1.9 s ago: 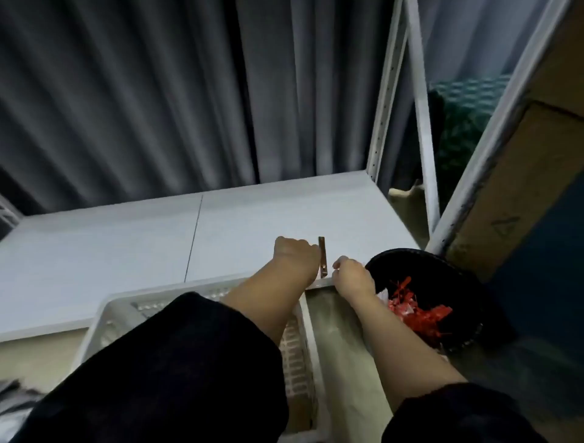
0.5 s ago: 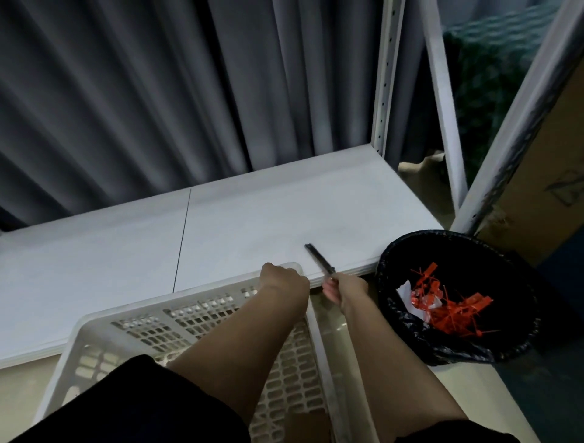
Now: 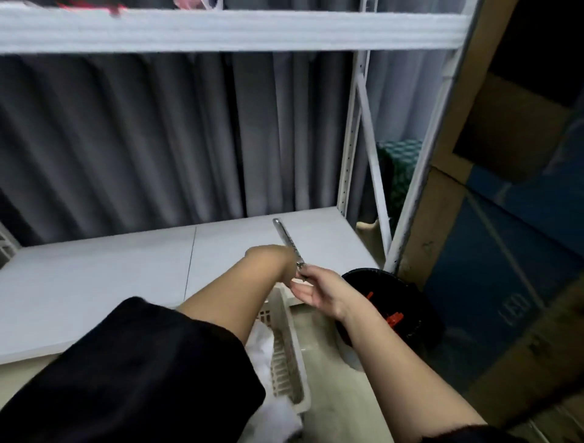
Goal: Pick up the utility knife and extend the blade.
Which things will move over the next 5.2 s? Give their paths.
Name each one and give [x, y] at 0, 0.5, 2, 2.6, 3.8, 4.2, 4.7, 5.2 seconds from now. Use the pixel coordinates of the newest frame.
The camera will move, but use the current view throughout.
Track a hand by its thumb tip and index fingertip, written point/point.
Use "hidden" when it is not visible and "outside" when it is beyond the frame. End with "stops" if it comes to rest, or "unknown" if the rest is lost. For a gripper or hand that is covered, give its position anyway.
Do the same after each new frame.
metal utility knife: [293, 250] [189, 289] outside outside outside hidden hidden hidden
left hand: [287, 269]/[281, 267] [212, 239]/[232, 246] outside outside outside outside outside outside
right hand: [299, 272]/[295, 270] [232, 295]/[218, 302] outside outside outside outside outside outside

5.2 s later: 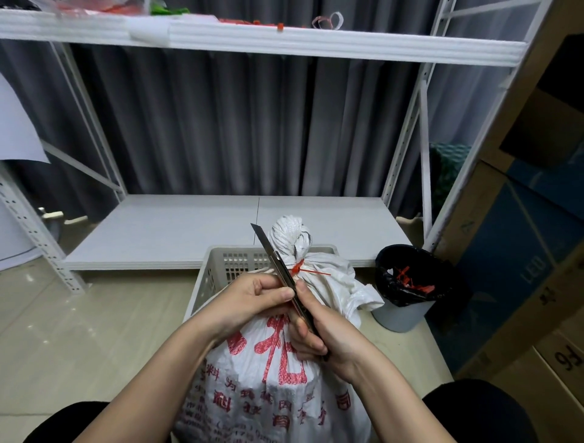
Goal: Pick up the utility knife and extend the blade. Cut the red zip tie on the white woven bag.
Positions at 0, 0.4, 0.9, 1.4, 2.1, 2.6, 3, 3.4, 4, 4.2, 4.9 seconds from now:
metal utility knife: [292, 288] [298, 286] [295, 284] [339, 266] [344, 247] [313, 266] [310, 260] [321, 266] [345, 317] [343, 315] [328, 310]
white woven bag with red print: [276, 361] [276, 361] [276, 361] [276, 361] [286, 337] [277, 352] [277, 344] [281, 343] [285, 351] stops
left hand: [292, 294]/[298, 299] [290, 276]/[305, 279] [288, 269]/[305, 271] [292, 261]/[269, 244] [303, 256]/[304, 257] [292, 248]/[290, 270] [282, 249]/[288, 270] [283, 250]/[283, 276] [286, 250]/[287, 275] [287, 249]/[285, 276] [284, 253]/[281, 277]
right hand: [298, 276]/[307, 332] [303, 276]/[285, 299] [300, 282]/[296, 311] [319, 289]/[319, 291] [319, 264]/[324, 265] [292, 289]/[303, 282] [294, 284]/[308, 285] [324, 268]/[313, 293] [345, 306]/[330, 324] [343, 305]/[328, 323] [333, 314]/[327, 330]

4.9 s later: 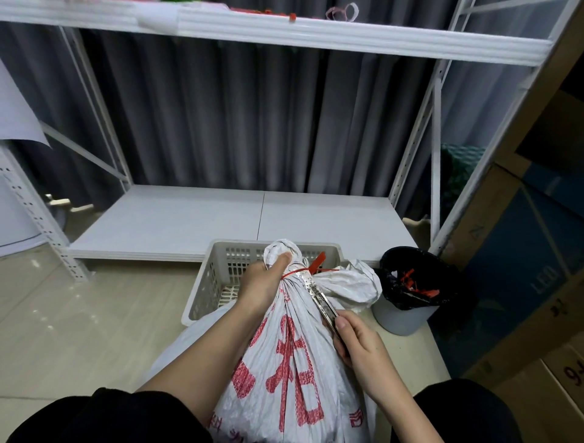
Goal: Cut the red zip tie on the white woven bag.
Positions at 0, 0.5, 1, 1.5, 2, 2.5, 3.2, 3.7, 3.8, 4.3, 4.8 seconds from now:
metal utility knife: [328, 312] [329, 315] [327, 311] [326, 307] [323, 295] [322, 296] [331, 301] [361, 273] [349, 252] [342, 231] [383, 235]
white woven bag with red print: [283, 356] [284, 357] [284, 357] [285, 357] [288, 359] [287, 359] [291, 350] [283, 340] [288, 342] [283, 332] [288, 339]
red zip tie: [314, 265] [314, 265] [314, 265] [314, 265] [314, 265] [314, 265] [314, 265] [314, 265] [314, 265] [326, 245] [367, 217]
left hand: [287, 250]/[283, 275] [288, 252]/[287, 277] [287, 250]/[279, 279] [286, 248]/[277, 278] [289, 255]/[281, 282] [293, 250]/[289, 285] [293, 240]/[294, 277] [264, 230]/[270, 257] [275, 232]/[281, 254] [286, 232]/[280, 238] [321, 241]/[307, 215]
right hand: [334, 317]/[328, 333] [337, 319]/[339, 342] [332, 316]/[329, 334] [331, 310]/[333, 330] [328, 297]/[331, 313] [320, 278]/[325, 305] [327, 293]/[339, 321] [353, 252]/[359, 286] [330, 253]/[338, 268] [326, 241]/[327, 246] [371, 232]/[369, 233]

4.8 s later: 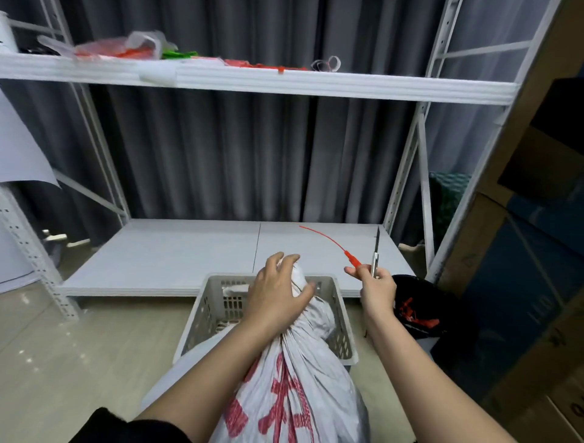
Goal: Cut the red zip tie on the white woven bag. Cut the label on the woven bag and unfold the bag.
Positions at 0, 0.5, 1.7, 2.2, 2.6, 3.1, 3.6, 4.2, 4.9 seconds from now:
metal utility knife: [374, 269] [435, 312] [400, 316] [356, 311] [333, 301] [353, 237] [354, 248] [432, 203] [365, 213]
white woven bag with red print: [281, 384] [314, 382] [314, 382] [314, 382] [271, 376] [279, 363] [284, 359] [280, 360] [278, 362]
red zip tie: [351, 258] [419, 297] hidden hidden hidden hidden hidden hidden hidden
left hand: [312, 278]/[298, 253] [371, 283]/[363, 276] [367, 313]/[359, 319] [319, 260]/[298, 241] [302, 289]/[291, 265] [314, 234]/[292, 247] [313, 147]/[286, 142] [285, 232]/[292, 211] [308, 205]/[322, 173]
right hand: [362, 266]/[360, 267] [423, 308]/[421, 312] [395, 310]/[396, 309] [338, 316]/[345, 320] [320, 274]/[316, 299] [330, 231]/[341, 223] [344, 245]/[348, 231] [414, 190]/[412, 189] [347, 229]/[347, 229]

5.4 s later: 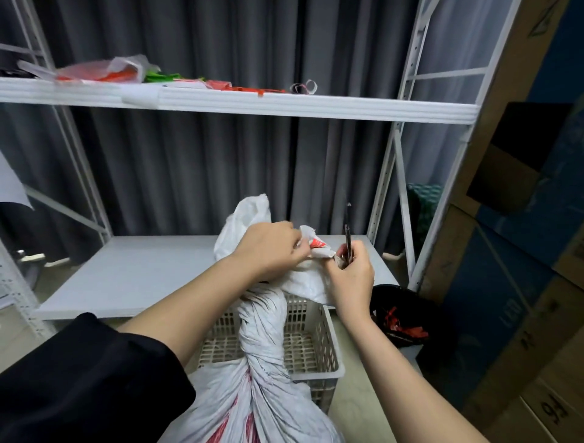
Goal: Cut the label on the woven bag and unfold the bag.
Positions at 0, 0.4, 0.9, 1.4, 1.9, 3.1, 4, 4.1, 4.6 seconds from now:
metal utility knife: [348, 245] [325, 262] [325, 270] [333, 269] [344, 282] [330, 291] [334, 281] [340, 275] [284, 328]
white woven bag with red print: [261, 379] [259, 383] [255, 391] [258, 399] [261, 398] [262, 401] [260, 399] [259, 399] [254, 408]
left hand: [309, 236]/[289, 252] [297, 243]/[284, 249] [284, 256]/[288, 270] [304, 257]/[288, 282] [280, 265]/[287, 279] [281, 264]/[291, 287] [288, 264]/[298, 266] [290, 270]/[292, 277] [271, 249]/[262, 227]
right hand: [328, 254]/[340, 260] [306, 271]/[323, 281] [306, 297]/[310, 279] [318, 284]/[326, 282] [346, 284]/[336, 294] [333, 282]/[342, 287] [330, 284]/[346, 286] [329, 273]/[338, 284] [244, 378]/[287, 334]

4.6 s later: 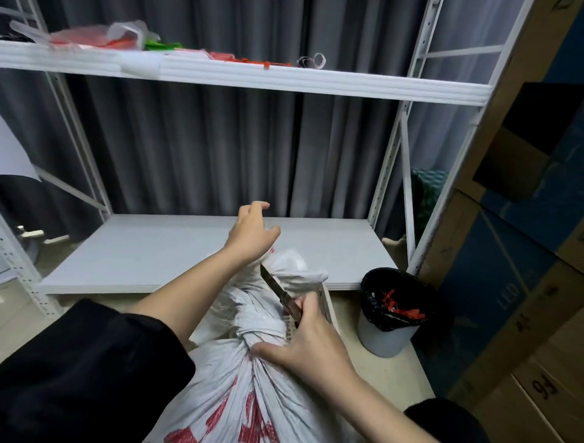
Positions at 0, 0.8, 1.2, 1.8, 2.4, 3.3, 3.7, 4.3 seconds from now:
metal utility knife: [288, 303] [318, 276] [325, 283] [345, 294] [354, 321] [341, 356] [333, 380] [321, 343]
white woven bag with red print: [255, 379] [255, 361] [262, 345] [263, 353] [256, 368] [244, 385] [232, 410] [243, 410]
left hand: [276, 226]/[267, 205] [209, 251]/[212, 252] [271, 282]/[265, 290] [245, 279]/[241, 290] [236, 278]/[229, 298] [212, 292]/[208, 300] [204, 297]/[186, 280] [224, 419]/[206, 415]
right hand: [249, 349]/[292, 309] [304, 285]/[303, 287] [304, 284]/[295, 295] [323, 297]/[320, 301] [330, 308]/[337, 315] [280, 421]/[297, 359] [307, 383]/[311, 394] [312, 315]/[316, 324]

